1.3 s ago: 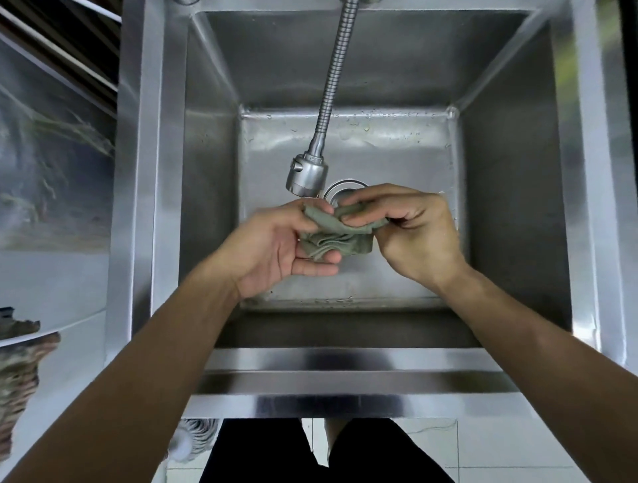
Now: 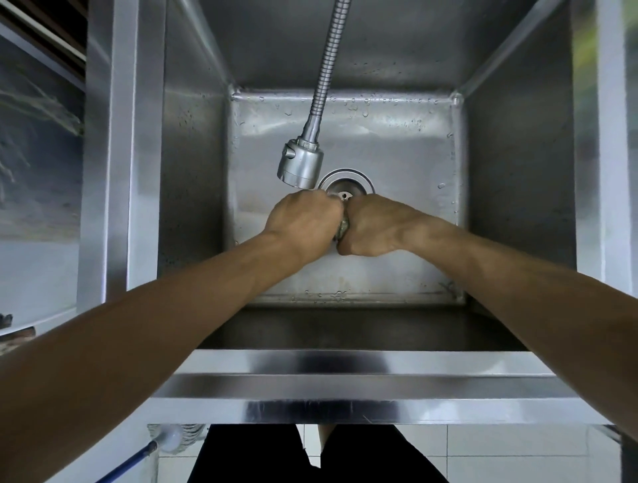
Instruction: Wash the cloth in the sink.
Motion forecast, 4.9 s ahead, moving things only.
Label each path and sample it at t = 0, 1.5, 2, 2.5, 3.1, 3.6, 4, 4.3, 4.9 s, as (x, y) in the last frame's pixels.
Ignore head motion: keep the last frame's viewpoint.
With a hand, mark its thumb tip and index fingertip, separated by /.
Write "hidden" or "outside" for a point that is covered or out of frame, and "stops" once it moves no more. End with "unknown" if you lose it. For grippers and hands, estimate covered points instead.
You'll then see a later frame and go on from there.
green cloth: (342, 225) (365, 233) (357, 234) (347, 231) (346, 232) (346, 232) (343, 233) (347, 236) (369, 221)
left hand: (317, 218)/(324, 204) (334, 235)/(348, 216) (335, 229)/(341, 222) (334, 252)/(327, 252) (341, 257)/(342, 254) (340, 262)/(329, 249) (337, 262)/(326, 245) (342, 260)/(333, 257) (353, 237)/(358, 212)
right hand: (346, 246)/(351, 240) (383, 258)/(358, 274) (359, 267)/(373, 256) (358, 240)/(359, 241) (355, 236)/(353, 237) (357, 236)/(355, 241) (355, 236)/(353, 241) (362, 240)/(360, 244) (373, 201)/(368, 220)

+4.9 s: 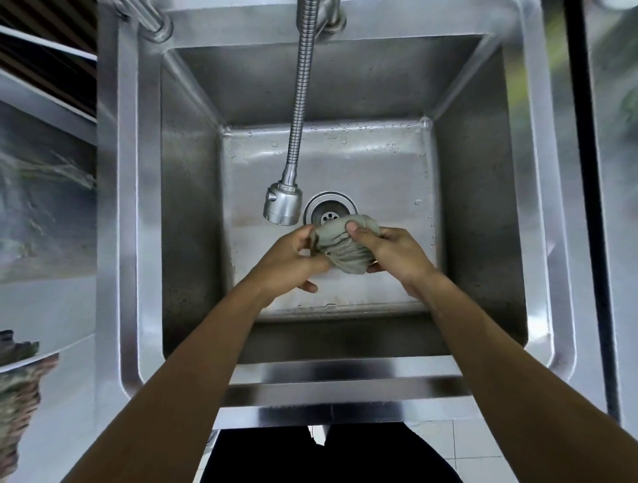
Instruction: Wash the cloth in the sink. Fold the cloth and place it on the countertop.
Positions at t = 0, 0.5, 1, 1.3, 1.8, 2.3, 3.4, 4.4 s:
green cloth: (346, 243) (351, 265) (348, 283) (347, 255) (354, 283) (414, 337) outside outside
left hand: (331, 258)/(336, 236) (341, 276)/(319, 233) (347, 264)/(350, 258) (324, 273)/(327, 239) (324, 274)/(331, 259) (389, 294)/(407, 283) outside outside
right hand: (347, 226)/(346, 242) (368, 252)/(369, 231) (337, 294)/(339, 251) (364, 249)/(371, 248) (387, 249)/(385, 226) (464, 338)/(465, 318) outside outside

